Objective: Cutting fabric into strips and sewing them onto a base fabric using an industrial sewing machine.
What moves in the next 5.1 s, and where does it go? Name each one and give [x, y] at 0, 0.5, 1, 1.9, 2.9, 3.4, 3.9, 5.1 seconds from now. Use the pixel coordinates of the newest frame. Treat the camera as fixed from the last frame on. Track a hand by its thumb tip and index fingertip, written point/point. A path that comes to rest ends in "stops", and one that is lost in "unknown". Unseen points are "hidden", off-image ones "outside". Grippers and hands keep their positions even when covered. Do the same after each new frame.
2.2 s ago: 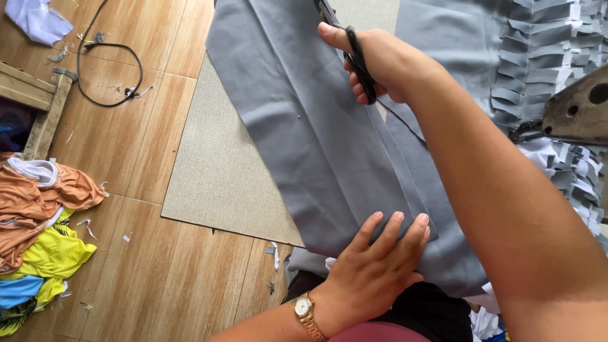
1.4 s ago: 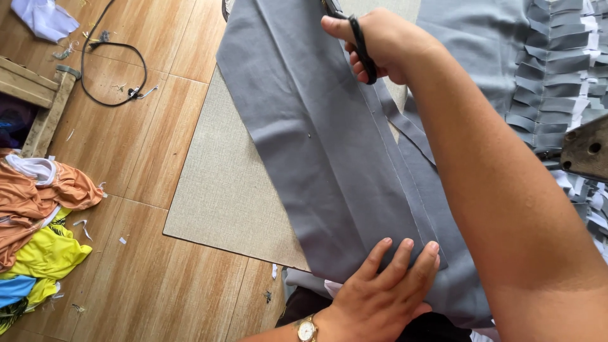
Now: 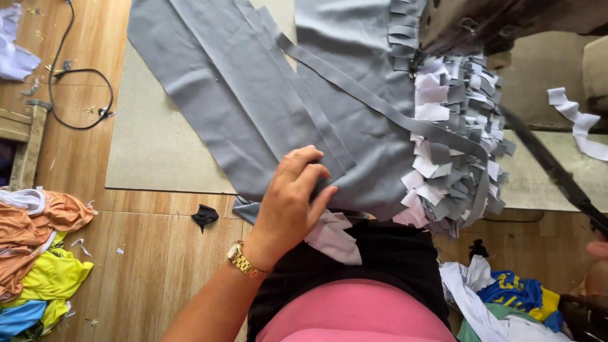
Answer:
large black scissors: hidden [449, 246] [395, 253] [372, 225] [344, 188] [324, 158] [297, 126] [255, 66]
left hand: [334, 186]/[324, 176] [312, 182]/[304, 160] [311, 184]/[297, 162] [312, 188]/[312, 179] [340, 222]/[331, 183] [323, 206]/[331, 185] [326, 205]/[332, 185] [318, 200]/[335, 182]

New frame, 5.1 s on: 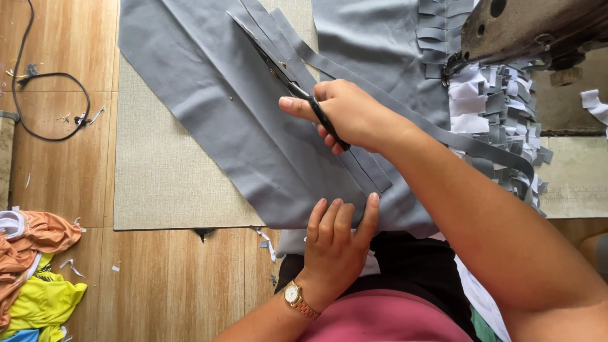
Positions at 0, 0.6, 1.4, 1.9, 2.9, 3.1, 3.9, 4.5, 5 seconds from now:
large black scissors: [288, 81] [266, 50] [241, 19] [247, 24] [284, 75] [475, 197] outside outside [603, 142]
large folded grey fabric piece: [242, 109] [242, 109] [242, 109] [242, 109] [242, 109] [233, 122] outside [367, 282] [367, 282]
pair of grey fabric strips: [302, 76] [302, 76] [302, 76] [302, 76] [302, 76] [302, 76] [302, 76] [302, 76] [268, 89]
left hand: [357, 220]/[375, 201] [367, 213]/[378, 201] [366, 219]/[377, 203] [368, 216]/[376, 207] [352, 228]/[371, 204] [322, 227]/[332, 211] outside [365, 183]/[402, 167] [238, 180]/[237, 177]
right hand: [279, 102]/[314, 119] [248, 61]/[284, 85] [197, 3]/[238, 31] [237, 5]/[232, 19] [293, 100]/[356, 137] [499, 238]/[514, 236] [601, 198]/outside [579, 166]/outside [571, 185]/[603, 176]

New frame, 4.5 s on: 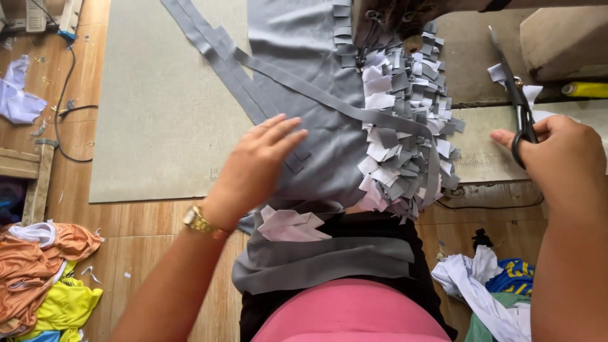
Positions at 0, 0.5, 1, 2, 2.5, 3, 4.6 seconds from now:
large black scissors: [518, 97] [511, 110] [508, 105] stops
long grey fabric strip: [342, 106] [342, 106] [342, 106] [293, 92] [291, 126] [272, 85] [232, 87]
pair of grey fabric strips: [237, 81] [202, 86] [99, 318] [328, 263] [328, 263] [328, 263] hidden
left hand: [277, 152]/[306, 137] [171, 154]/[168, 150] [118, 291]/[115, 277] [316, 152]/[339, 122] [280, 137]/[293, 130] [281, 105]/[289, 53] [332, 76]/[328, 86]
right hand: [490, 133]/[527, 152] [497, 154]/[527, 144] [453, 165]/[465, 150] [351, 165]/[348, 169] [375, 154]/[375, 150] [353, 105]/[359, 102] [386, 79]/[393, 78]

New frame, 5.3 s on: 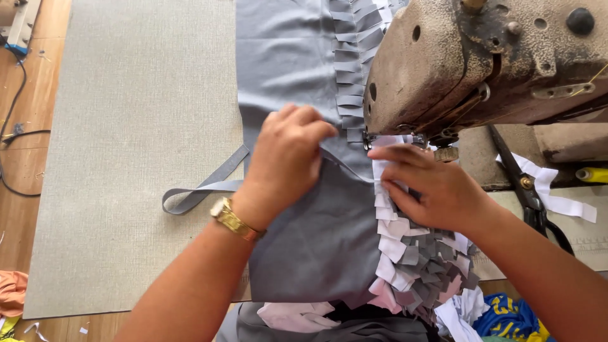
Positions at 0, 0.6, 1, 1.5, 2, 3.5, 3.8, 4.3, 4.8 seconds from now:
long grey fabric strip: [223, 186] [229, 188] [227, 189] [232, 187] [229, 190] [244, 187] [244, 187] [244, 187] [225, 190]
left hand: [317, 151]/[336, 139] [361, 163]/[354, 152] [346, 151]/[343, 151] [347, 137]/[343, 141] [353, 150]/[350, 139] [362, 201]/[358, 153] [361, 199]/[358, 151] [357, 194]/[354, 149] [299, 151]/[299, 148]
right hand: [386, 182]/[383, 179] [429, 130]/[418, 141] [434, 125]/[422, 140] [419, 120]/[423, 141] [408, 159]/[416, 149] [385, 187]/[387, 164] [385, 186]/[384, 164] [407, 192]/[412, 166] [519, 258]/[536, 240]

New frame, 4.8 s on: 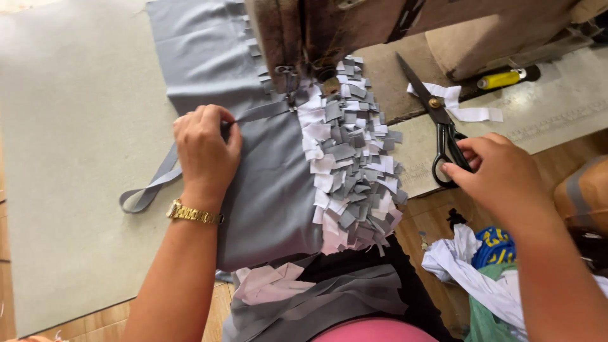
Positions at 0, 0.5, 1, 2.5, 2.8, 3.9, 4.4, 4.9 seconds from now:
large black scissors: [440, 116] [393, 202] [321, 174] [326, 173] [441, 161] [440, 109] stops
long grey fabric strip: [171, 174] [156, 188] [152, 190] [157, 190] [163, 185] stops
left hand: [232, 127]/[230, 123] [225, 112]/[225, 106] [219, 113]/[219, 106] [215, 127]/[223, 114] [224, 134]/[246, 129] [273, 198]/[243, 158] stops
right hand: [446, 168]/[460, 151] [460, 230]/[417, 236] [356, 182]/[343, 208] [348, 197]/[350, 210] [440, 195]/[456, 191] [322, 205]/[325, 150] [324, 169]/[332, 164] [297, 178]/[294, 156]

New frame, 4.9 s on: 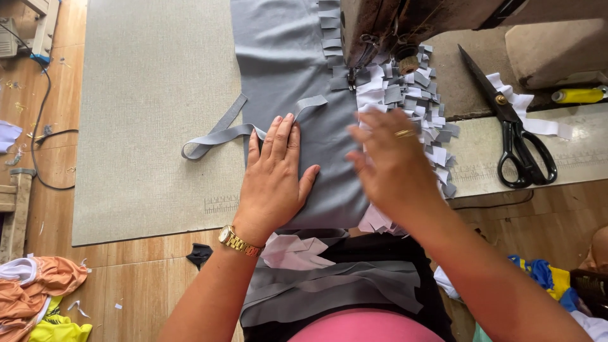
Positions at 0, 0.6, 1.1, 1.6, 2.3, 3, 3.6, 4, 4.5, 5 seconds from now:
long grey fabric strip: [220, 136] [215, 142] [213, 158] [216, 151] [221, 149] stops
grey base fabric with grey and white fringe: [342, 100] [342, 100] [342, 100] [342, 100] [342, 100] [342, 100] [342, 100] [348, 101] [350, 109] [350, 110]
left hand: [319, 169]/[295, 126] [304, 141]/[316, 139] [307, 118]/[330, 118] [329, 96]/[341, 94] [321, 102]/[343, 91] [324, 96]/[341, 92] [334, 111]/[344, 97] [333, 125]/[343, 98] [335, 120]/[347, 96] [334, 116]/[346, 93]
right hand: [348, 151]/[350, 129] [356, 152]/[343, 113] [361, 119]/[363, 114] [362, 82]/[370, 85] [364, 83]/[370, 87] [366, 80]/[373, 84] [371, 94]/[384, 72] [369, 115]/[363, 101] [370, 113]/[369, 106] [372, 106]/[370, 104]

